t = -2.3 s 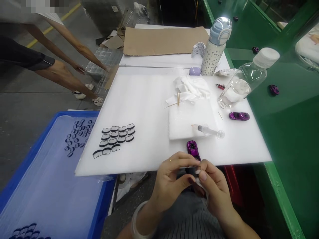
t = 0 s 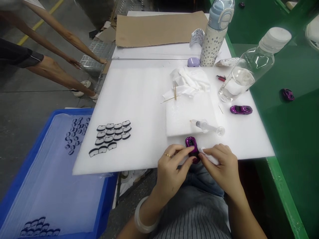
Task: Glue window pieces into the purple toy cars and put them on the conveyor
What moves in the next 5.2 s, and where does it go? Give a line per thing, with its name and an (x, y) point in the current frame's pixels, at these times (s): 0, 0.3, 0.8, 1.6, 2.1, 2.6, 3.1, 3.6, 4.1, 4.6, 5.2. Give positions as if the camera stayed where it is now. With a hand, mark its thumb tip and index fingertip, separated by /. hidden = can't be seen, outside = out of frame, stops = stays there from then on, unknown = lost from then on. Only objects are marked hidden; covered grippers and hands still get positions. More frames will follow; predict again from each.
purple toy car: (192, 149) (192, 149) (193, 149) (194, 149) (193, 146) (295, 170) (295, 175) (296, 193) stops
purple toy car: (287, 95) (287, 95) (287, 95) (287, 95) (287, 95) (287, 95) (305, 109) (184, 147) (190, 158) (191, 155) (191, 154)
clear glue syringe: (208, 127) (208, 127) (208, 127) (208, 127) (208, 127) (208, 127) (208, 127) (208, 127) (274, 149) (240, 147) (241, 149)
small white wipe: (209, 157) (209, 157) (227, 145) (204, 137) (222, 124) stops
left hand: (194, 156)/(195, 148) (191, 156)/(194, 145) (192, 158)/(193, 146) (194, 159)/(190, 137) (188, 158)/(189, 135) (174, 133)/(176, 126) (176, 133)/(178, 127) (180, 162)/(189, 149) (195, 165)/(196, 147) (195, 163)/(195, 144) (196, 162)/(194, 144)
right hand: (201, 154)/(202, 154) (203, 154)/(204, 154) (223, 145)/(223, 140) (211, 142)/(214, 138) (192, 149)/(199, 136) (294, 149)/(311, 151) (293, 118)/(304, 118) (199, 133)/(201, 127) (226, 144)/(219, 144) (280, 144)/(233, 161) (272, 146)/(229, 161)

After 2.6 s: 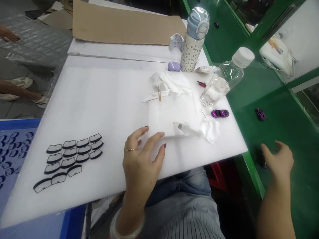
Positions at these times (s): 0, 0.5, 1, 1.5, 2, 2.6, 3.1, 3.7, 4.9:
purple toy car: (262, 159) (264, 166) (270, 190) (270, 190) (270, 190) (270, 190) (270, 190) (270, 190) hidden
purple toy car: (260, 114) (267, 116) (171, 158) (179, 170) (180, 167) stops
clear glue syringe: (188, 129) (188, 129) (188, 129) (252, 152) (225, 151) (225, 153) (227, 156) (230, 173) (196, 122)
left hand: (160, 144)/(161, 136) (161, 143)/(164, 137) (168, 174)/(177, 159) (184, 173)/(184, 155) (184, 171)/(182, 153) stops
right hand: (260, 142)/(271, 142) (258, 117)/(265, 117) (186, 141)/(188, 135) (214, 153)/(207, 152) (255, 147)/(219, 165) (249, 149)/(216, 166) (252, 155)/(216, 168) (254, 184)/(217, 180) (221, 115)/(189, 118)

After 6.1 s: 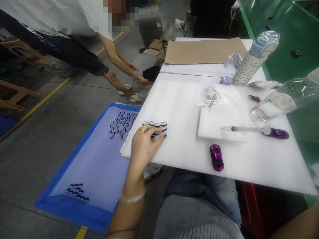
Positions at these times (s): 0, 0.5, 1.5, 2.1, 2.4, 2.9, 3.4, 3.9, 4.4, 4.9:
purple toy car: (216, 157) (216, 157) (216, 157) (216, 157) (219, 156) (220, 155) (220, 155) (225, 154) outside outside
small white wipe: (291, 162) (303, 183) (220, 164) (235, 166) (231, 166) (229, 167) (222, 164) (267, 153) stops
black-edged clear window piece: (160, 136) (190, 152) (213, 164) (220, 163) (221, 163) (219, 161) hidden hidden hidden hidden
left hand: (164, 134)/(162, 133) (193, 154)/(192, 147) (214, 164)/(215, 160) (219, 164)/(223, 160) (219, 163)/(221, 156) (214, 160)/(218, 153) (213, 165)/(219, 153) (226, 188)/(219, 158) (216, 164)/(219, 159) (216, 162)/(220, 159)

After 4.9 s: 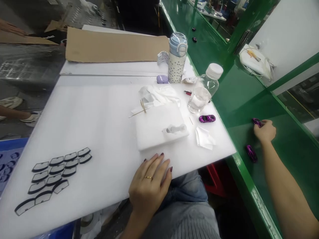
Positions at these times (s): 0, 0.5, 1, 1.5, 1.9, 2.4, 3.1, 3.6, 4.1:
purple toy car: (258, 123) (164, 169) (147, 192) (154, 183) (154, 184) (153, 184) (158, 181) (158, 181) (162, 180)
clear glue syringe: (175, 129) (175, 129) (188, 128) (209, 160) (201, 158) (202, 160) (206, 184) (205, 190) (182, 137)
left hand: (166, 167)/(168, 163) (164, 178)/(163, 163) (162, 196)/(169, 170) (177, 182)/(167, 165) (177, 182)/(167, 165) (176, 180)/(167, 165) (177, 182)/(167, 165) (179, 180)/(167, 165) (180, 186)/(167, 166)
right hand: (255, 124)/(260, 121) (168, 172)/(161, 167) (168, 137)/(164, 140) (238, 156)/(202, 174) (225, 151)/(197, 172) (225, 153)/(196, 175) (219, 195)/(197, 191) (228, 201)/(196, 195) (190, 144)/(167, 149)

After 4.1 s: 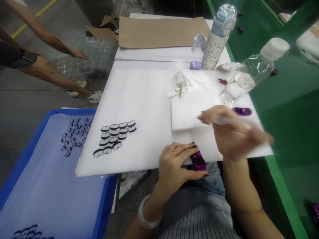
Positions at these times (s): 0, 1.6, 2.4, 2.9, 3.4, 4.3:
purple toy car: (198, 159) (193, 147) stops
clear glue syringe: (230, 121) (212, 120) stops
small white wipe: hidden hidden hidden (280, 43) (282, 98) (241, 146)
clear plastic bottle with white cap: (252, 73) (252, 73) (252, 73) (251, 77) (304, 75) (244, 72)
black-edged clear window piece: (108, 150) (122, 147) (140, 144) (170, 153) (180, 167) (194, 158)
left hand: (208, 172)/(198, 150) (123, 145)/(132, 144) (142, 142)/(140, 142) (170, 156)/(170, 149) (177, 162)/(183, 155) (190, 157)/(195, 153)

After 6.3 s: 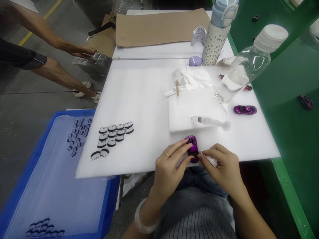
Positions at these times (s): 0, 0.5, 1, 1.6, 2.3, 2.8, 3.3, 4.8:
purple toy car: (193, 149) (193, 148) (192, 148) (193, 149) (237, 140) outside stops
purple toy car: (306, 102) (306, 102) (306, 102) (306, 102) (306, 102) outside (259, 149) (199, 153)
clear glue syringe: (212, 122) (212, 122) (212, 122) (212, 122) (212, 122) (212, 122) (212, 122) (248, 148)
small white wipe: (210, 160) (210, 160) (210, 160) (239, 139) (244, 133) stops
left hand: (192, 154)/(193, 145) (190, 153)/(192, 144) (190, 152)/(191, 145) (194, 158)/(192, 146) (192, 157)/(194, 150) (194, 157)/(197, 149) (195, 158)/(194, 140) (203, 162)/(202, 144)
right hand: (201, 154)/(201, 156) (201, 155)/(202, 155) (200, 154)/(201, 157) (230, 139)/(234, 135) (232, 145)/(239, 133) outside (240, 150)/(231, 142) (294, 145)/(238, 162)

